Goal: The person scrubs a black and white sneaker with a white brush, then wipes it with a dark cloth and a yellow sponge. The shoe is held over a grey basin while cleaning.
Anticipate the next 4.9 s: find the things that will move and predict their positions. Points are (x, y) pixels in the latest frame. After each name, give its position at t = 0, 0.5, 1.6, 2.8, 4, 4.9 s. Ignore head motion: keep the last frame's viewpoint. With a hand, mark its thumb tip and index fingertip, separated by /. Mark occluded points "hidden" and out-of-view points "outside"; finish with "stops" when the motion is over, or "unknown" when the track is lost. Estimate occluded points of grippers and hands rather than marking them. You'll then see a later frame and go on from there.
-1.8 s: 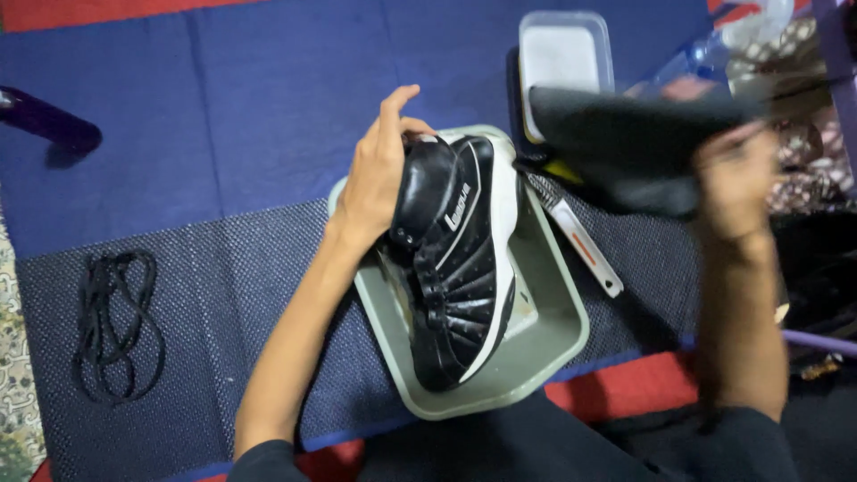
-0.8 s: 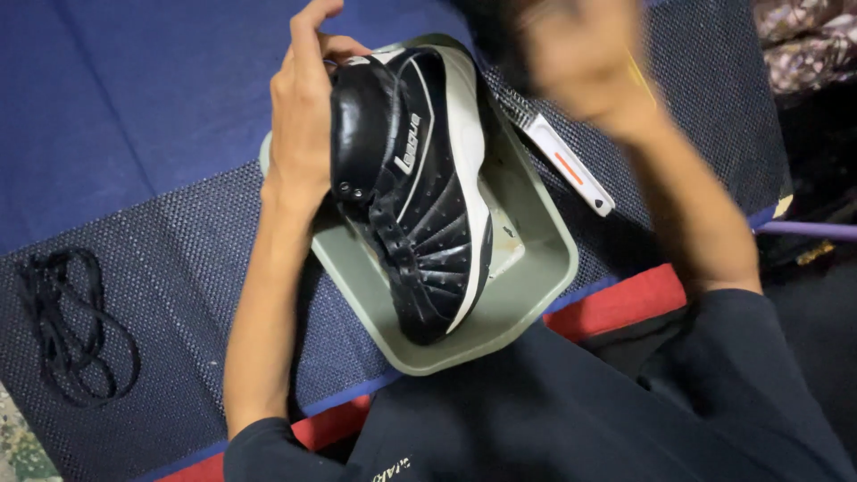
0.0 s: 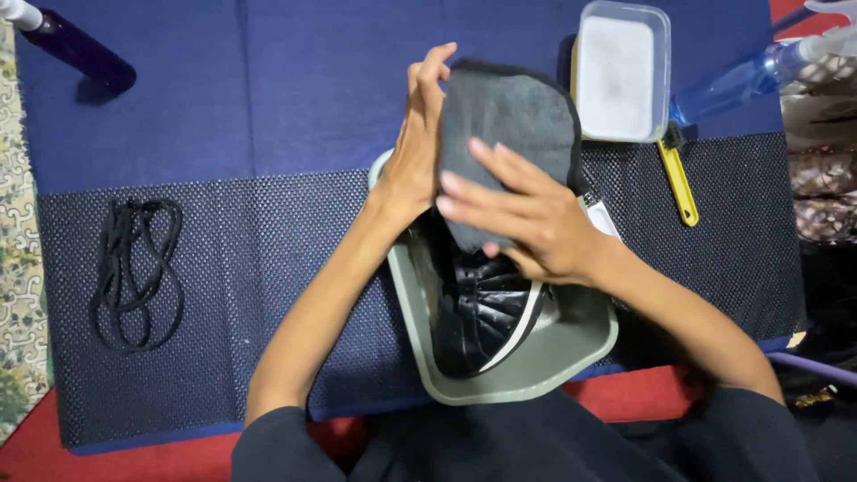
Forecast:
black and white sneaker: (482, 288) (489, 241) (485, 250) (491, 241) (487, 243) (487, 222)
dark grey and yellow cloth: (509, 134) (568, 204) (507, 162) (485, 100) (555, 187) (532, 231)
left hand: (485, 126)/(458, 53) (481, 140)/(468, 57) (466, 122)/(453, 43) (472, 121)/(447, 40) (479, 133)/(453, 45) (469, 132)/(458, 48)
right hand: (491, 232)/(455, 201) (648, 249)/(615, 226) (514, 200)/(520, 192) (501, 129)/(482, 113) (527, 208)/(524, 179) (515, 257)/(503, 238)

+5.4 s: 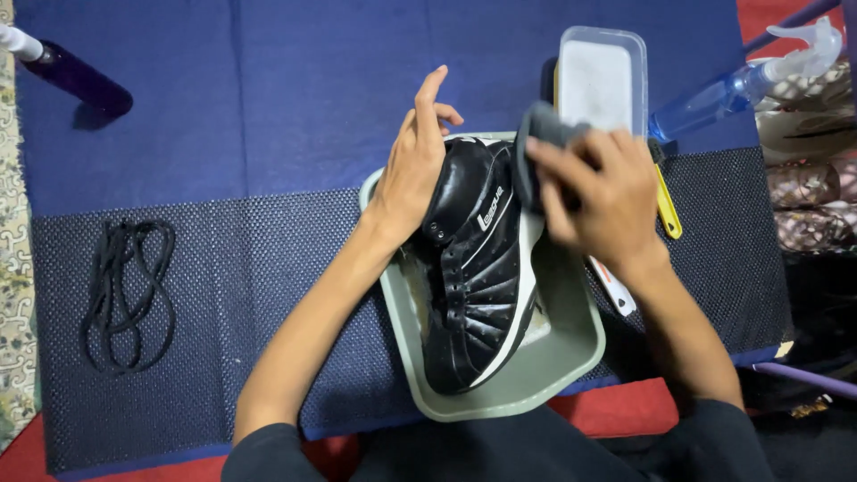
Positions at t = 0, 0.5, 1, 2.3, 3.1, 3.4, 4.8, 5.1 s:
black and white sneaker: (482, 257) (471, 246) (465, 258) (471, 259) (458, 260) (470, 271) (476, 260) (478, 274)
dark grey and yellow cloth: (544, 147) (489, 235) (508, 237) (523, 254) (491, 239) (499, 209) (491, 343) (591, 259)
left hand: (450, 154)/(442, 78) (436, 151)/(447, 77) (461, 221)/(474, 140) (478, 291)/(484, 191) (468, 273)/(476, 189) (465, 288)/(473, 187) (469, 302)/(504, 213) (497, 250)/(505, 248)
right hand: (537, 182)/(522, 161) (479, 277)/(483, 273) (514, 277)/(495, 252) (506, 291)/(503, 291) (484, 271)/(475, 275) (490, 245)/(483, 244) (484, 392)/(474, 385) (593, 270)/(592, 270)

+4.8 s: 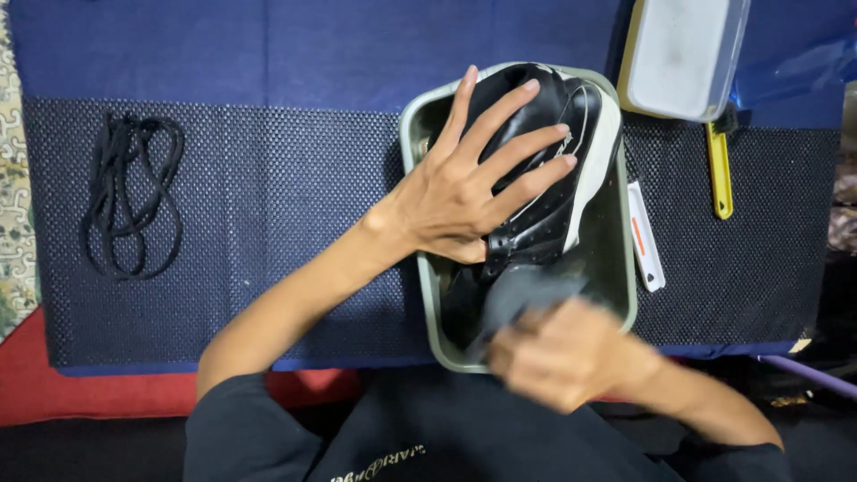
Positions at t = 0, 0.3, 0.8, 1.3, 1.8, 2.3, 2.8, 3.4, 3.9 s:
black and white sneaker: (533, 208) (526, 225) (523, 211) (522, 223) (513, 225) (537, 184) (540, 192) (535, 198) (535, 208)
dark grey and yellow cloth: (525, 301) (653, 226) (628, 231) (703, 224) (644, 238) (759, 217) (707, 166) (700, 111) (734, 186)
left hand: (519, 255)/(572, 158) (555, 201)/(562, 200) (501, 125)/(586, 72) (568, 74)/(571, 96) (477, 118)/(560, 85) (421, 208)/(425, 182) (416, 227)/(446, 168) (411, 246)/(429, 170) (411, 202)/(415, 201)
right hand: (512, 350)/(500, 342) (654, 237)/(651, 238) (660, 214)/(668, 209) (745, 235)/(768, 184) (661, 223)/(699, 191) (790, 223)/(851, 204) (689, 228)/(681, 163) (708, 119)/(697, 91) (692, 201)/(684, 187)

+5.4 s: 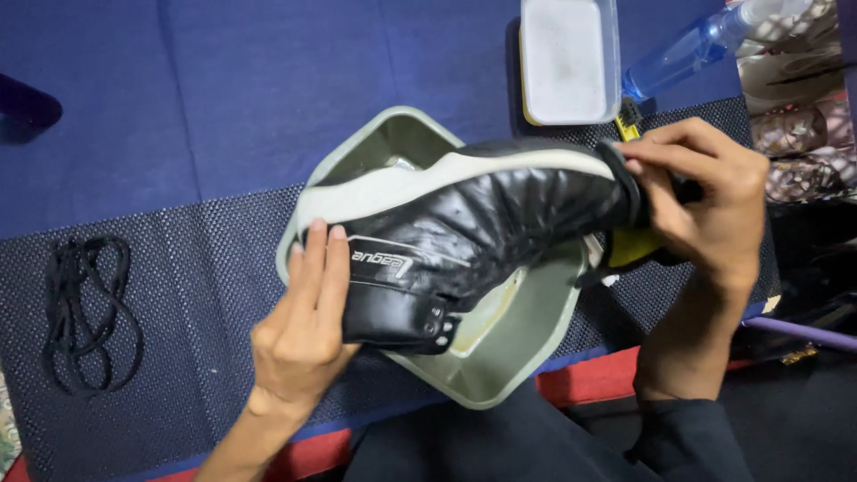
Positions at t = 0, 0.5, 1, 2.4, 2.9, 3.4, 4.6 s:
black and white sneaker: (455, 241) (409, 194) (386, 227) (395, 250) (395, 252) (394, 259) (398, 278)
dark grey and yellow cloth: (636, 221) (551, 258) (487, 199) (405, 127) (381, 175) (379, 165) (330, 129)
left hand: (321, 310)/(336, 235) (354, 160)/(358, 119) (370, 144)/(392, 122) (335, 144)/(354, 77) (348, 136)/(358, 72) (353, 140)/(354, 68) (329, 110)/(277, 27)
right hand: (641, 154)/(623, 141) (557, 289)/(539, 278) (472, 237)/(451, 225) (402, 169)/(369, 177) (378, 160)/(343, 156) (382, 228)/(356, 175) (328, 224)/(299, 206)

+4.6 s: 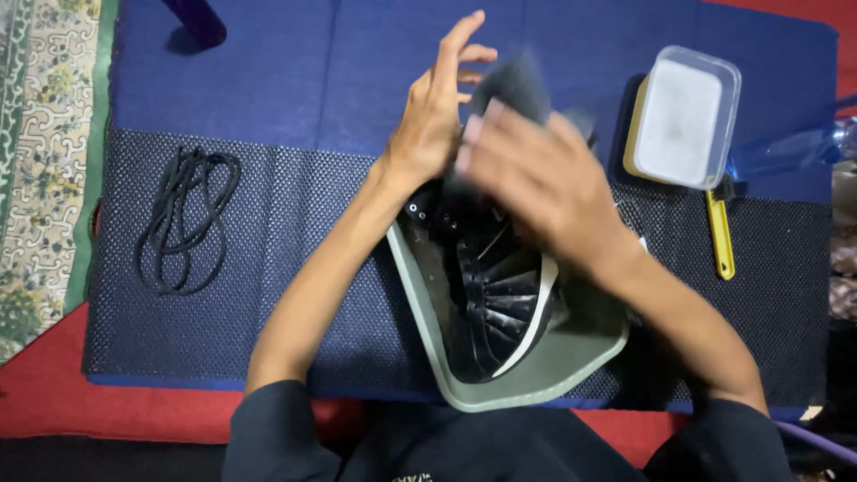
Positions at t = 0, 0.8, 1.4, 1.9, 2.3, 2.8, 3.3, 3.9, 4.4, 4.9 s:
black and white sneaker: (493, 268) (502, 244) (502, 223) (506, 224) (498, 227) (501, 226) (523, 272) (514, 264) (507, 264) (506, 281)
dark grey and yellow cloth: (516, 114) (529, 125) (537, 295) (535, 317) (551, 249) (547, 291) (647, 301) (554, 378) (543, 369) (596, 336)
left hand: (485, 101)/(476, 18) (482, 100)/(496, 50) (494, 129)/(518, 124) (497, 129)/(517, 126) (494, 124)/(514, 120) (493, 120)/(516, 121) (461, 134)/(480, 144) (467, 141)/(485, 150) (462, 155)/(503, 153) (465, 153)/(505, 155)
right hand: (476, 195)/(459, 172) (522, 133)/(538, 140) (518, 328)/(504, 315) (512, 373)/(501, 363) (544, 290)/(534, 261) (531, 342)/(519, 316) (657, 344)/(667, 297) (558, 440)/(552, 434) (558, 437)/(556, 442) (604, 357)/(562, 338)

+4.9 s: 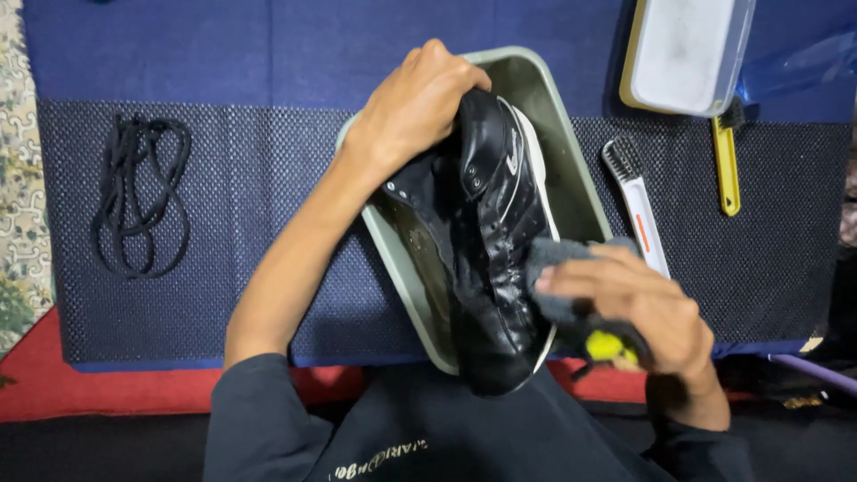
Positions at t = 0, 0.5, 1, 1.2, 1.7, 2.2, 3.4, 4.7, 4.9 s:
black and white sneaker: (489, 241) (488, 241) (493, 224) (490, 225) (483, 242) (485, 241) (536, 192) (540, 201) (508, 228)
dark grey and yellow cloth: (583, 297) (571, 298) (551, 338) (562, 337) (571, 289) (574, 185) (722, 95) (653, 217) (573, 171)
left hand: (435, 100)/(481, 99) (434, 98)/(485, 90) (430, 94)/(487, 83) (433, 94)/(486, 86) (456, 92)/(492, 91) (475, 101)/(493, 96) (559, 83)/(564, 60) (519, 70)/outside (510, 81)/outside
right hand: (590, 320)/(546, 301) (591, 349)/(537, 294) (580, 348)/(543, 337) (595, 373)/(536, 337) (589, 323)/(565, 292) (567, 246)/(540, 192) (764, 62)/(797, 35) (633, 230)/(658, 197) (528, 214)/(561, 142)

